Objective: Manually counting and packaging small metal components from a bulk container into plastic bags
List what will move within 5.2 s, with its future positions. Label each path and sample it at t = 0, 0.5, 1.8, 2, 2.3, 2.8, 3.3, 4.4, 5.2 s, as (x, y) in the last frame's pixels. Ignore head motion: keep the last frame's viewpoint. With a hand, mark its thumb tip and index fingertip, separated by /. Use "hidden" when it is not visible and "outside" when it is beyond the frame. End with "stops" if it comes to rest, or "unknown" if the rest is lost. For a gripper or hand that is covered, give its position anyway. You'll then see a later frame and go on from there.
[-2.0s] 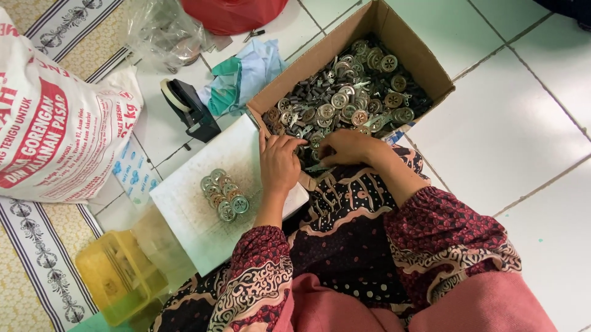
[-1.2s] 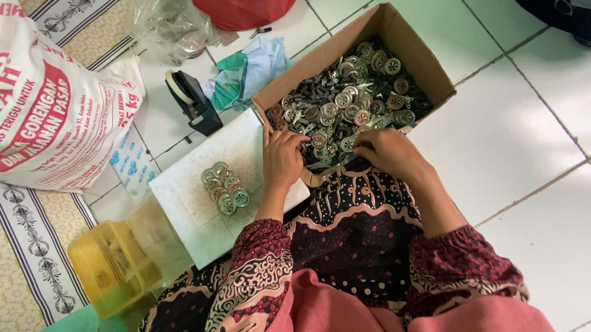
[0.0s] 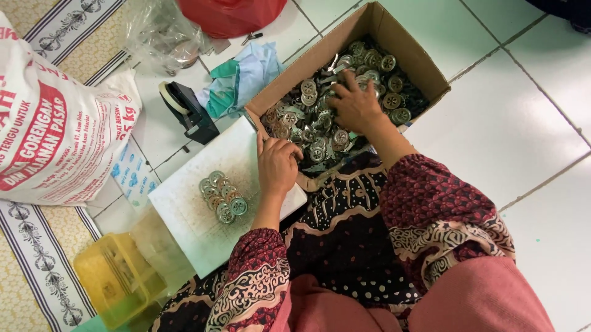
round metal disc: hidden hidden hidden hidden hidden (314, 102) (311, 99) (259, 201) (226, 219)
left hand: (289, 152)/(299, 161) (289, 152)/(300, 160) (287, 153)/(299, 157) (286, 152)/(299, 157) (286, 154)/(300, 157) (286, 153)/(299, 156) (286, 155)/(299, 157) (252, 205)/(250, 197) (226, 219)/(221, 214)
right hand: (336, 121)/(330, 104) (349, 106)/(377, 87) (328, 105)/(323, 99) (298, 146)/(287, 135) (315, 136)/(315, 130) (318, 102)/(317, 96) (313, 99)/(313, 98) (258, 206)/(263, 196) (235, 210)/(233, 204)

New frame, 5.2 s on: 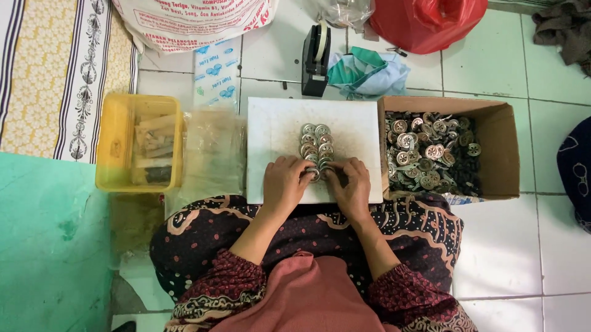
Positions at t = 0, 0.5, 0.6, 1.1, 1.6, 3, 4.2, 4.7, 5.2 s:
clear plastic bag: hidden hidden hidden hidden hidden (211, 140) (198, 144) (255, 237) (258, 226)
left hand: (312, 173)/(310, 166) (310, 169)/(307, 157) (309, 171)/(307, 160) (309, 172)/(309, 162) (309, 171)/(309, 162) (182, 134)/(180, 129) (177, 151)/(213, 150) (221, 200)/(223, 180) (228, 181)/(225, 190)
right hand: (326, 171)/(329, 165) (328, 170)/(334, 158) (326, 171)/(330, 158) (321, 173)/(328, 157) (325, 171)/(330, 162) (240, 131)/(236, 118) (211, 177)/(204, 182) (296, 288)/(281, 282) (334, 206)/(342, 182)

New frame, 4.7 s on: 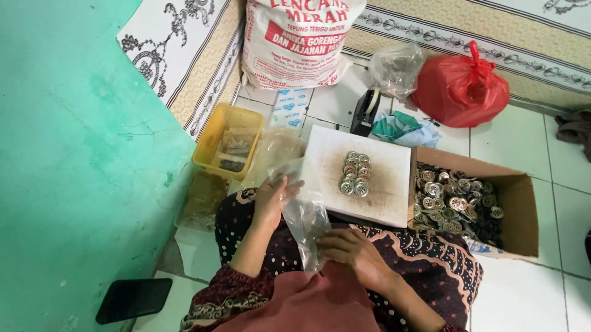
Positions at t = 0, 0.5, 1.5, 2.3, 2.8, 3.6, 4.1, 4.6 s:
clear plastic bag: (303, 212) (319, 185) (340, 167) (358, 175) (355, 170) (364, 167) (359, 173) (345, 172)
small stack of metal discs: (361, 189) (369, 188) (380, 163) hidden hidden hidden hidden hidden
small stack of metal discs: hidden hidden hidden hidden hidden (369, 175) (367, 158) (337, 150)
left hand: (285, 178)/(288, 168) (308, 148)/(307, 151) (341, 166)/(339, 154) (358, 157)/(352, 122) (350, 157)/(351, 157) (350, 151)/(352, 150) (356, 151)/(356, 151) (343, 146)/(344, 151)
right hand: (327, 259)/(316, 253) (370, 198)/(380, 182) (385, 168)/(388, 158) (375, 160)/(383, 158) (361, 162)/(366, 159) (371, 175)/(376, 168) (373, 157)/(368, 148) (351, 161)/(342, 152)

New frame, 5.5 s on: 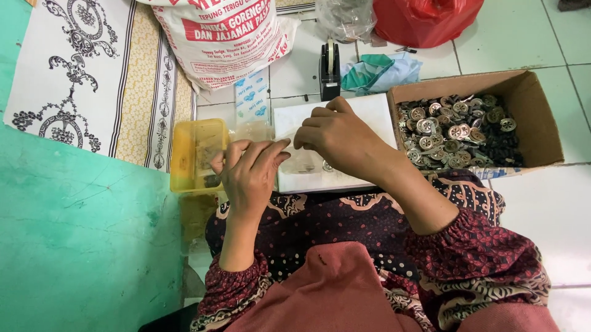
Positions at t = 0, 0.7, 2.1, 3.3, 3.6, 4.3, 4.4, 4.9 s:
clear plastic bag: (301, 160) (307, 155) (314, 138) (332, 153) (334, 152) (302, 156) (303, 159) (308, 145)
left hand: (294, 148)/(286, 143) (290, 145)/(295, 146) (249, 154)/(249, 152) (289, 172)/(281, 158) (302, 172)/(305, 155) (293, 144)/(283, 108) (292, 144)/(291, 126) (300, 140)/(305, 141)
right hand: (304, 145)/(302, 144) (330, 172)/(331, 154) (333, 113)/(334, 109) (371, 144)/(371, 141) (373, 142)/(373, 139) (299, 130)/(290, 135) (298, 135)/(292, 134) (339, 148)/(343, 125)

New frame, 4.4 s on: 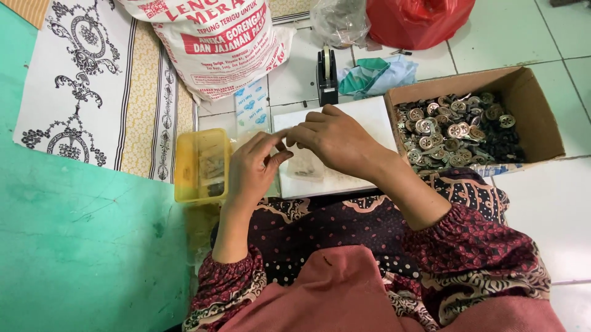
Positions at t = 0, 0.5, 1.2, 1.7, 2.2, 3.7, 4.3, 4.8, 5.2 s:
clear plastic bag: (303, 163) (307, 149) (309, 146) (304, 160) (306, 156) (304, 156) (302, 156) (299, 146) (300, 143)
small stack of metal discs: hidden (339, 145) (334, 104) (303, 147) hidden hidden hidden hidden hidden
left hand: (291, 150)/(289, 132) (299, 146)/(304, 146) (300, 140)/(305, 140) (294, 142)/(298, 147) (292, 142)/(291, 144) (296, 139)/(297, 143) (290, 141)/(286, 145) (281, 144)/(280, 148) (285, 140)/(284, 145)
right hand: (297, 140)/(290, 140) (339, 152)/(342, 129) (337, 106)/(335, 94) (308, 138)/(293, 139) (301, 136)/(295, 128) (306, 134)/(296, 133) (300, 143)/(295, 141) (339, 144)/(344, 131) (337, 147)/(338, 123)

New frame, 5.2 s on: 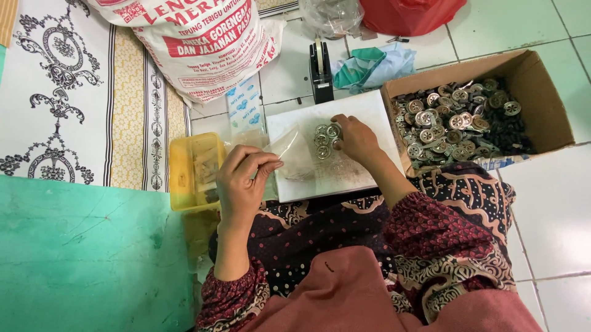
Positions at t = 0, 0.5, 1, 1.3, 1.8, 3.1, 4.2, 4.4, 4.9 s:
clear plastic bag: (294, 155) (297, 154) (303, 159) (303, 165) (302, 170) (297, 164) (299, 169) (298, 174) (294, 168)
small stack of metal discs: (334, 132) (339, 143) (341, 158) (341, 160) (350, 159) hidden hidden hidden hidden
small stack of metal discs: (323, 151) (323, 151) (323, 151) (323, 151) (323, 151) (323, 143) (331, 122) (292, 151) hidden
left hand: (278, 153)/(277, 158) (287, 153)/(285, 156) (295, 159)/(293, 161) (299, 164)/(297, 168) (300, 169)/(298, 172) (289, 163)/(289, 167) (295, 164)/(294, 168) (296, 163)/(297, 167) (287, 163)/(286, 165)
right hand: (336, 147)/(336, 123) (339, 155)/(338, 139) (345, 170)/(341, 147) (344, 170)/(341, 151) (351, 167)/(350, 153) (323, 156)/(319, 136) (331, 117)/(334, 114) (293, 147)/(292, 139) (310, 115)/(305, 109)

